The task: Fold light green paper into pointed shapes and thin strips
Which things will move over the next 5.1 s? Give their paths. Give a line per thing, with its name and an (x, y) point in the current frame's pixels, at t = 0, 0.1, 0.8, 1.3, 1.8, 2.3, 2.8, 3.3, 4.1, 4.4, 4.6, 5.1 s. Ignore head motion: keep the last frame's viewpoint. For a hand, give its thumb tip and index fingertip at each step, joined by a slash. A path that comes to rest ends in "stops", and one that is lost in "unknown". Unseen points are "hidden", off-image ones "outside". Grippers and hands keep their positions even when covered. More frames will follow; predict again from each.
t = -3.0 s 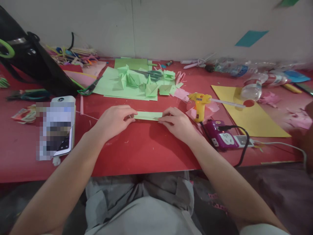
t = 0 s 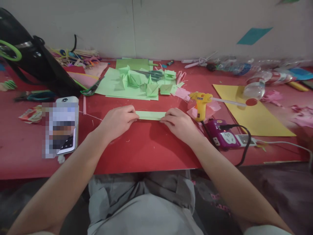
left hand: (134, 117)/(138, 120) (134, 117)/(137, 120) (136, 119)/(136, 121) (141, 117)/(141, 120) (145, 117)/(144, 119) (145, 117)/(144, 119) (143, 117)/(143, 120) stops
right hand: (163, 119)/(160, 123) (163, 120)/(160, 123) (161, 120)/(159, 122) (154, 118)/(153, 119) stops

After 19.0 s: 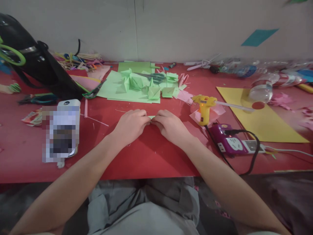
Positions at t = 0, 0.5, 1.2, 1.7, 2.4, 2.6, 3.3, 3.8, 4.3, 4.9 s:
folded light green paper: (151, 118) (152, 118) (152, 118) (152, 120) (151, 121) (151, 121) (154, 119) (151, 127) (148, 123) (148, 131)
left hand: (147, 121)/(147, 124) (147, 120)/(146, 124) (148, 120)/(146, 122) (146, 121)/(146, 123) (146, 122)/(146, 123) (147, 120)/(147, 123) (155, 118)/(151, 121) (156, 119)/(154, 116) (152, 119)/(150, 119) (155, 120)/(152, 121)
right hand: (157, 121)/(152, 124) (158, 122)/(152, 125) (158, 121)/(153, 125) (157, 121)/(153, 124) (156, 121)/(154, 125) (154, 122)/(153, 124) (161, 110)/(161, 111) (158, 113)/(157, 115) (159, 110)/(158, 110) (157, 112)/(157, 115)

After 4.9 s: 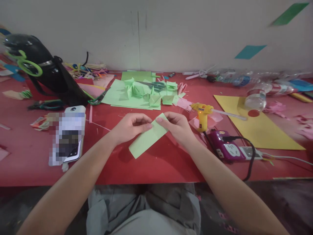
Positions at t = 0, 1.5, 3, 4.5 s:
folded light green paper: (149, 136) (149, 134) (157, 121) (161, 129)
left hand: (155, 126)/(153, 127) (154, 122)/(152, 123) (153, 122)/(152, 115) (157, 129)/(157, 118)

